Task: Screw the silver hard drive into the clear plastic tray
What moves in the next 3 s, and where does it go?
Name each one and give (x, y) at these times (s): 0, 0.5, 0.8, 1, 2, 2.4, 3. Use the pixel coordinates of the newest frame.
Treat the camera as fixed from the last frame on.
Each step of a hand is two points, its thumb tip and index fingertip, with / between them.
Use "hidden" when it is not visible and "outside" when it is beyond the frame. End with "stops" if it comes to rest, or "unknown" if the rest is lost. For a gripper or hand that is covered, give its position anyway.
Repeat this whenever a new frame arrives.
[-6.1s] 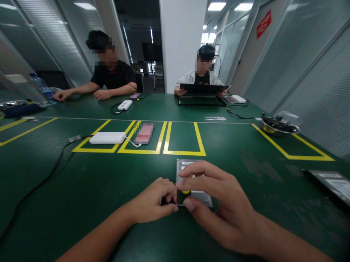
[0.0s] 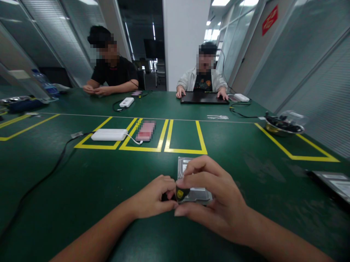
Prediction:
right hand: (180, 208)/(179, 186) (180, 201)/(180, 185) (186, 197)/(175, 187) (190, 193)/(176, 183) (184, 201)/(183, 186) (185, 198)/(184, 186) (191, 197)/(175, 185)

